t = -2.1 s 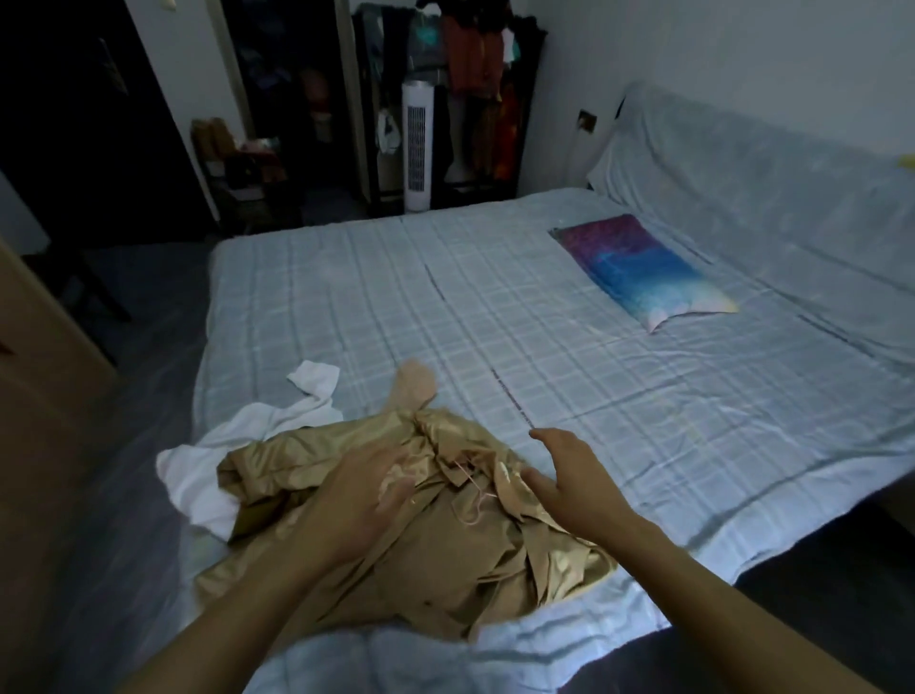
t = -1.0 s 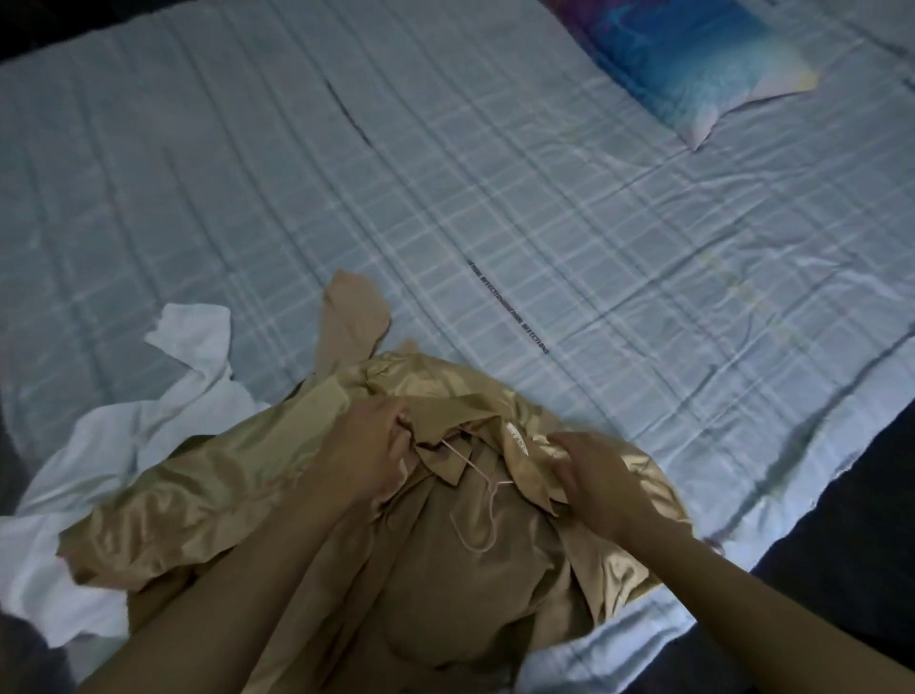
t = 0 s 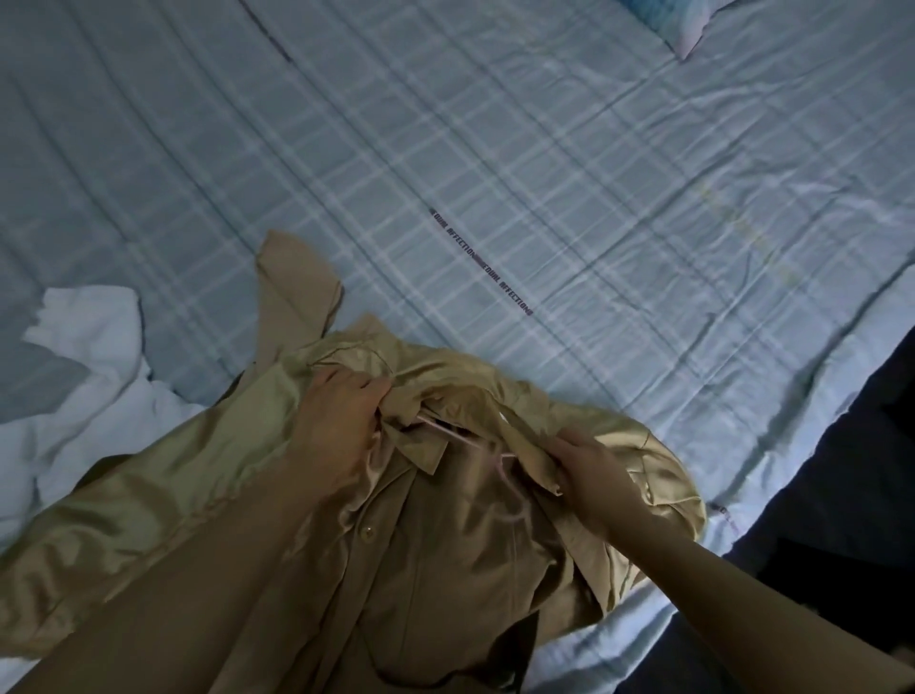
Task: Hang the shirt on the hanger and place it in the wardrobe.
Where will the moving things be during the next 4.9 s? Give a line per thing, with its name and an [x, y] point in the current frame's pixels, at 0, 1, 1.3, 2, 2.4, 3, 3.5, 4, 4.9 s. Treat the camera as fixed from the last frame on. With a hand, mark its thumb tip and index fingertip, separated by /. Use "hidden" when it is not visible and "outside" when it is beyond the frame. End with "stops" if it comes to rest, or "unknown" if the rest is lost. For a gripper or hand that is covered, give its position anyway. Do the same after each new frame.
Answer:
tan satin shirt on a pink hanger: [415, 515] [318, 640] hidden hidden hidden hidden hidden hidden hidden

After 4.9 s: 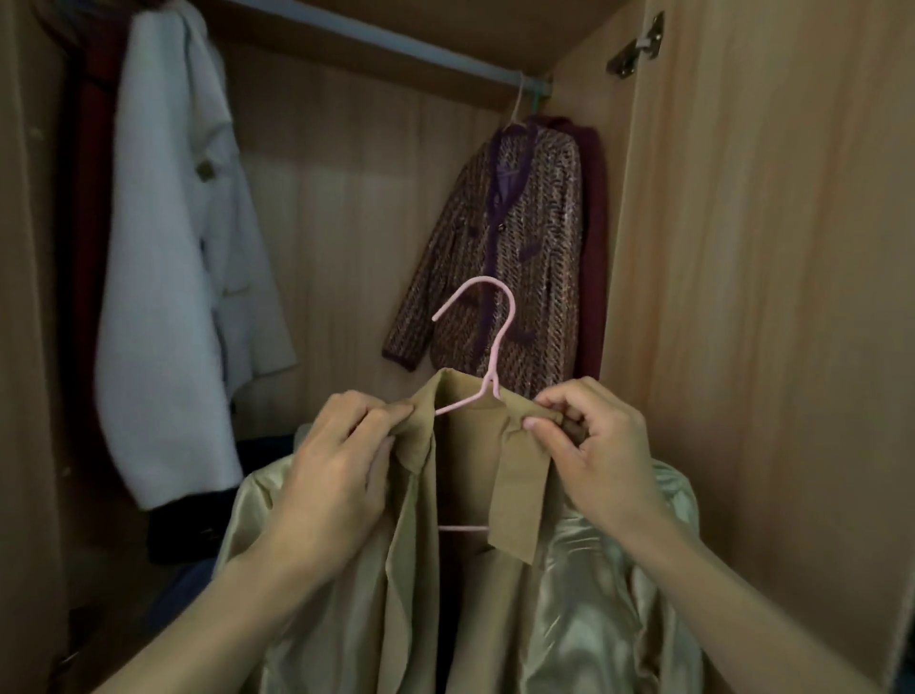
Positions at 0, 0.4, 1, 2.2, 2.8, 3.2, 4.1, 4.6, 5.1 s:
tan satin shirt on a pink hanger: [465, 565] [474, 421] [461, 326] [503, 208] [515, 219] [518, 225] [525, 250] [516, 270] [505, 284]
left hand: [383, 434]/[402, 412] [412, 313]/[421, 301] [413, 221]/[418, 215] [465, 120]/[469, 117] unknown
right hand: [528, 421]/[535, 415] [528, 319]/[525, 307] [508, 222]/[501, 211] [504, 113]/[509, 104] [520, 111]/[518, 90] [519, 136]/[518, 120] [485, 274]/[481, 237] [499, 328]/[503, 300] [484, 332]/[492, 307]

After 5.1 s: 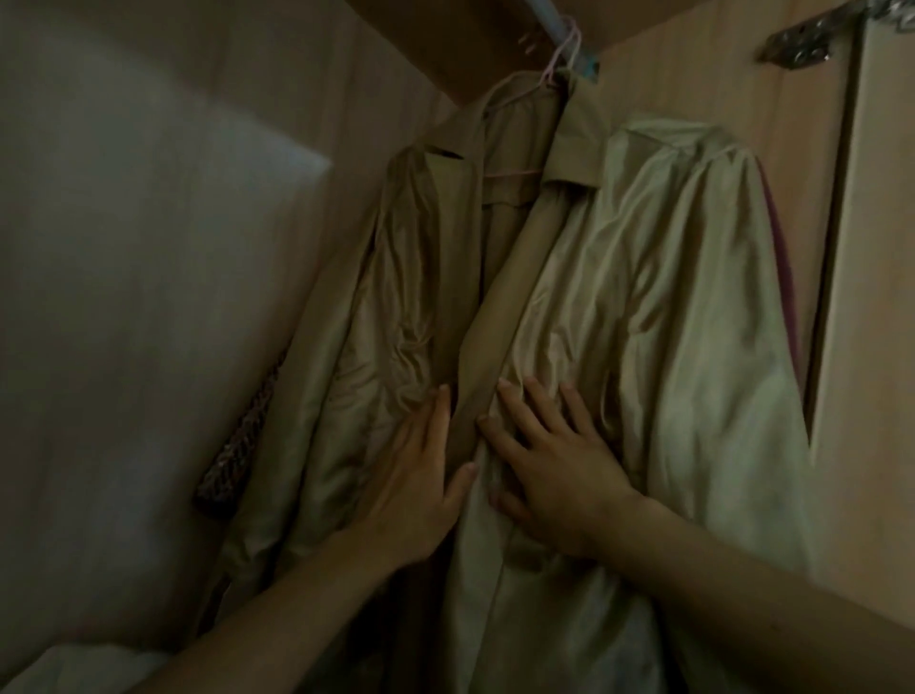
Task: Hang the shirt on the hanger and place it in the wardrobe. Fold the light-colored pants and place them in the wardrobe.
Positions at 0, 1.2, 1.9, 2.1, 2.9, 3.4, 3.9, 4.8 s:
tan satin shirt on a pink hanger: [522, 386] [614, 471] [614, 471] [614, 471] hidden hidden hidden hidden
right hand: [492, 497]/[492, 428] outside unknown

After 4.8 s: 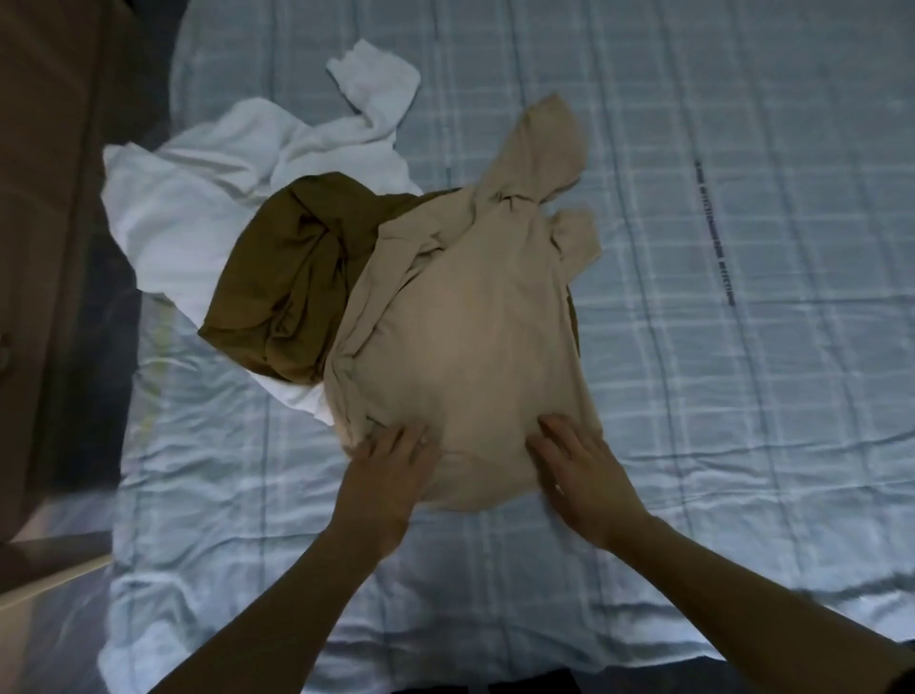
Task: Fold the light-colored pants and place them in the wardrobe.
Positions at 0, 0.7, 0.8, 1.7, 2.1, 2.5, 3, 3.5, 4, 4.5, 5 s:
light beige pants: [472, 343] [473, 329] [473, 316] [732, 178] hidden hidden outside outside outside outside outside
left hand: [393, 516]/[425, 454] [333, 387]/[314, 388] [288, 353]/[273, 348] unknown
right hand: [550, 491]/[536, 445] [631, 392]/[623, 407] [680, 369]/[666, 385] unknown

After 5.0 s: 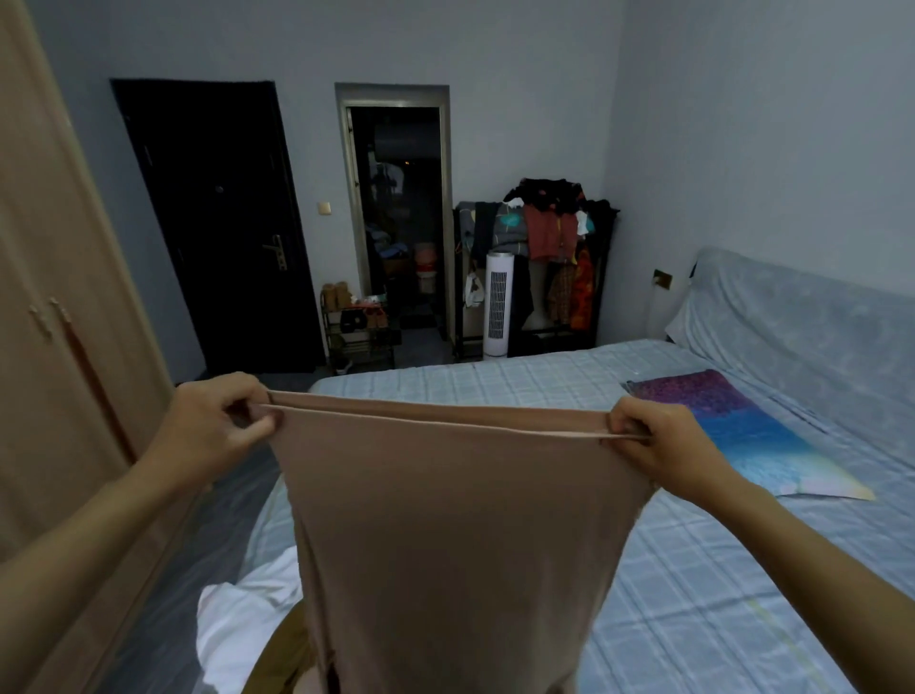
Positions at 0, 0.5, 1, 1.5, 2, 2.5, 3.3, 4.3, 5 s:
light beige pants: [450, 551] [446, 531] [450, 542] [444, 579] [436, 623] [433, 632] [433, 596] [476, 567] [481, 567]
left hand: [270, 418]/[263, 422] [265, 390]/[278, 387] [272, 406]/[279, 409] [341, 437]/[342, 451] [436, 472]/[433, 483] [432, 531]/[447, 488] [385, 578]/[403, 512] [398, 579]/[415, 547] [406, 571]/[422, 544]
right hand: [611, 441]/[626, 437] [629, 412]/[620, 392] [622, 419]/[621, 421] [524, 440]/[536, 447] [434, 474]/[441, 485] [430, 512]/[431, 487] [454, 476]/[443, 465] [506, 461]/[495, 450] [514, 470]/[503, 458]

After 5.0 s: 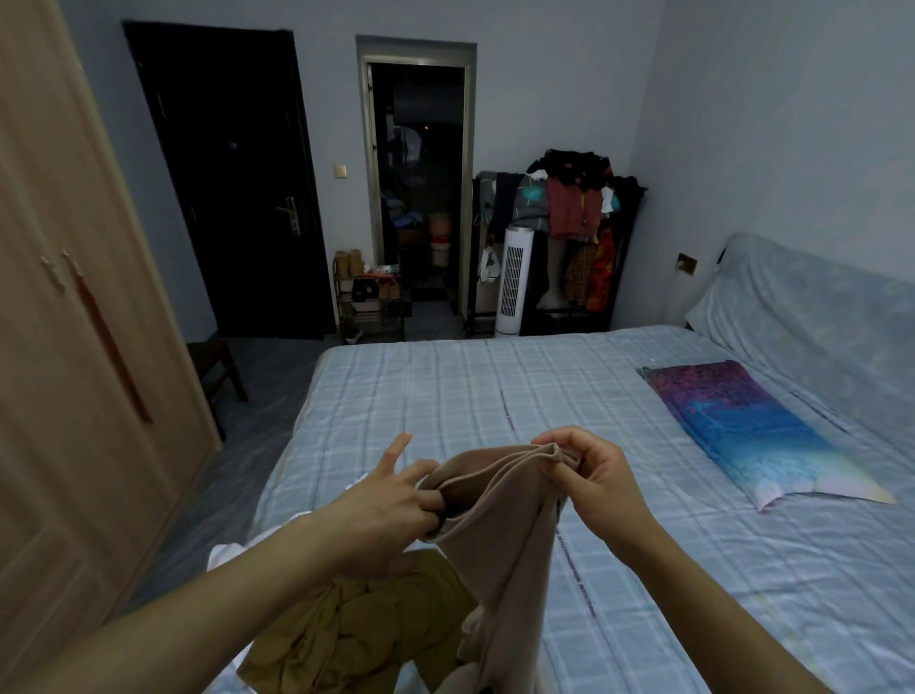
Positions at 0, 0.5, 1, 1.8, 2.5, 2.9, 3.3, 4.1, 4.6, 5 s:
light beige pants: [503, 558] [499, 570] [491, 580] [460, 596] [482, 593] outside hidden [484, 604] [542, 321] [534, 393]
left hand: [424, 555]/[440, 528] [406, 531]/[408, 526] [385, 521]/[449, 503] [399, 522]/[379, 532] [412, 431]/[418, 433] [355, 367]/[333, 356] unknown
right hand: [543, 459]/[534, 446] [548, 462]/[537, 449] [553, 466]/[542, 454] [544, 462]/[530, 454] [602, 437]/[585, 434] [756, 366]/[737, 374] unknown

